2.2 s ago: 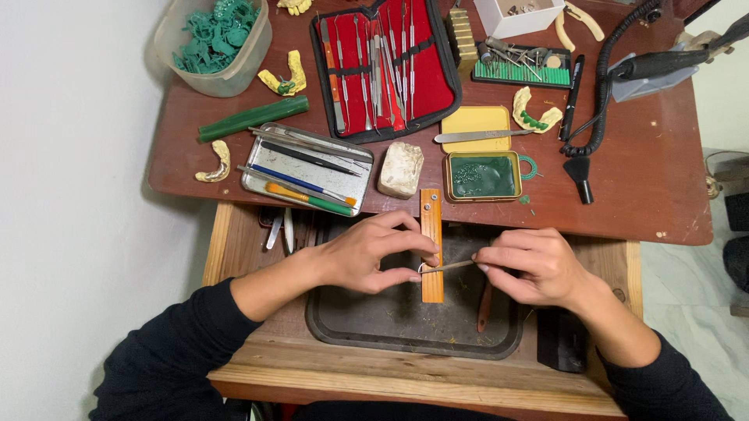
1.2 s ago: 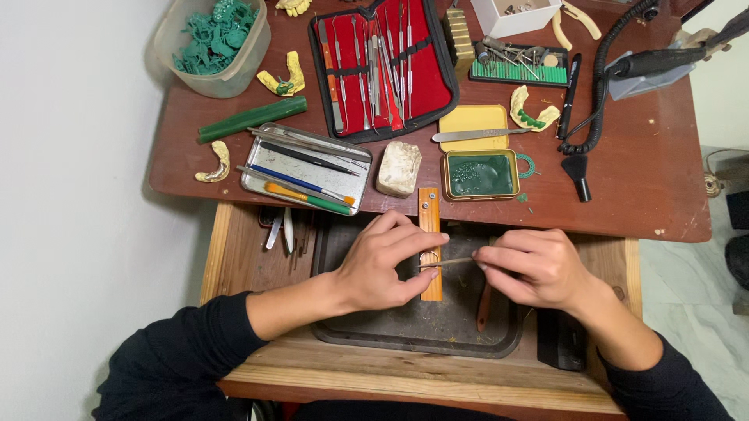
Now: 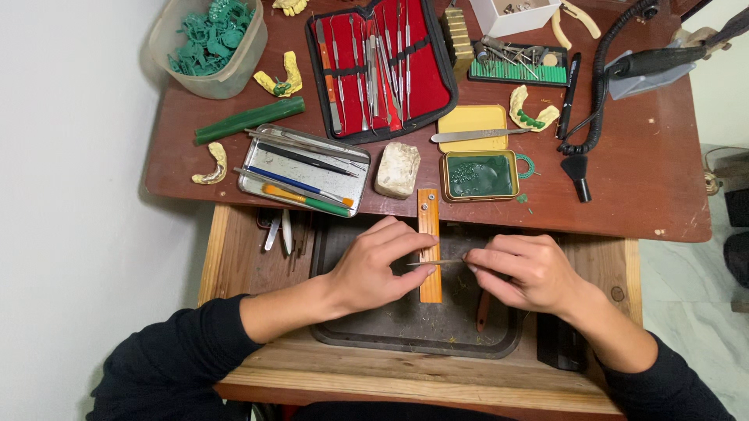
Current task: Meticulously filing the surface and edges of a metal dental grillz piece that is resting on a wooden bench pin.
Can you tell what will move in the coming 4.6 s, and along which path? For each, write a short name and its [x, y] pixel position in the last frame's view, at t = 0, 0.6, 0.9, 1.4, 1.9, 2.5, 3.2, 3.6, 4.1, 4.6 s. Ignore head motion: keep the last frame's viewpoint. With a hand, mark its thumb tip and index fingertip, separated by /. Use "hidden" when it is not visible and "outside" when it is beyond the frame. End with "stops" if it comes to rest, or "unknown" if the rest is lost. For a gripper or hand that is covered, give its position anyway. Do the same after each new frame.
thin metal needle file: [447, 262] [453, 261] [460, 263] [479, 262] [483, 264] [486, 256] [447, 263] [454, 259] [458, 259] [461, 256]
left hand: [433, 265]/[438, 244] [419, 251]/[426, 241] [416, 247]/[429, 251] [431, 257]/[443, 263] [437, 253]/[459, 255] [441, 263]/[442, 252] [432, 269]/[446, 235] [430, 268]/[448, 237] stops
right hand: [474, 263]/[466, 261] [477, 260]/[469, 259] [484, 262]/[476, 260] [504, 262]/[498, 262] [510, 261]/[504, 263] [517, 258]/[514, 252] [473, 267]/[465, 265] [477, 260]/[468, 258] [481, 257]/[470, 257] [483, 254]/[476, 256]

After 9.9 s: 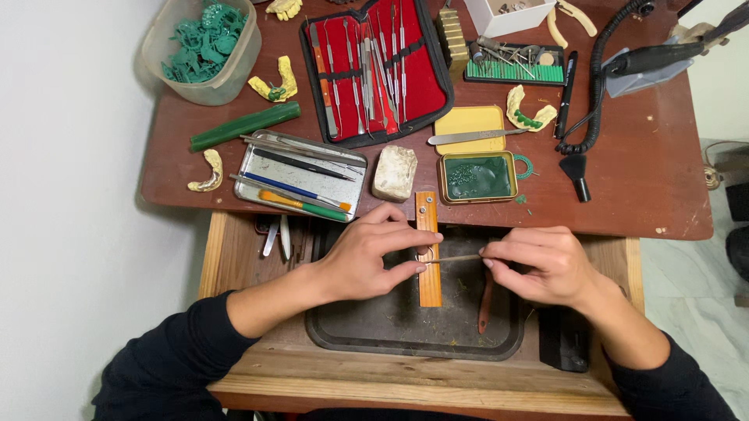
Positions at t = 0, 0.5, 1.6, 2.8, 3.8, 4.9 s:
thin metal needle file: [463, 257] [456, 257] [466, 240] [469, 255] [466, 274] [478, 236]
small metal dental grillz piece: [421, 256] [421, 257] [427, 263] [426, 263] [427, 268] [434, 269]
left hand: [423, 266]/[438, 241] [422, 266]/[449, 230] [434, 282]/[434, 271] [428, 268]/[427, 263] [425, 275]/[426, 273] [429, 272]/[429, 272]
right hand: [487, 257]/[483, 258] [478, 257]/[471, 259] [491, 245]/[487, 245] [492, 253]/[487, 255] [489, 268]/[484, 270] [497, 238]/[496, 241]

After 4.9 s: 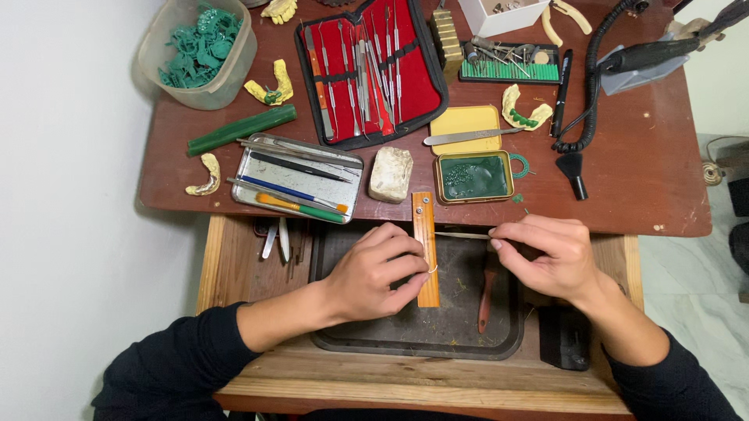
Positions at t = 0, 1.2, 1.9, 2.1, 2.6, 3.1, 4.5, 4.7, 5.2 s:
thin metal needle file: [474, 236] [444, 257] [456, 267] [446, 263] [436, 257] [442, 258] [449, 255] [440, 254] [439, 255]
left hand: [426, 272]/[426, 272] [436, 299]/[432, 268] stops
right hand: [494, 237]/[492, 240] [467, 267]/[465, 259] [478, 279]/[477, 272] [470, 277]/[468, 270] [460, 271]/[456, 261] [465, 270]/[462, 261] [471, 263]/[468, 254] [463, 262]/[460, 254] [461, 267]/[458, 255]

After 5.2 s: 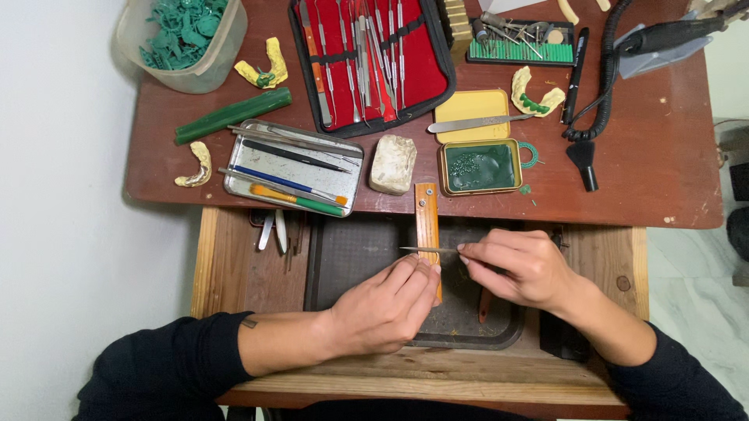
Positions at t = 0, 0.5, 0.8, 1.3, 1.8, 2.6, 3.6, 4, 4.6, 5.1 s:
thin metal needle file: [442, 250] [458, 259] [457, 255] [464, 259] [460, 258] [459, 255] [451, 255] stops
right hand: [466, 263]/[462, 250] [484, 273]/[481, 264] [481, 273]/[476, 260] [487, 268]/[486, 262] [483, 269]/[483, 262] [483, 266]/[481, 259] [474, 267]/[471, 256] [480, 271]/[477, 260] [472, 269]/[469, 258] [476, 265]/[475, 257]

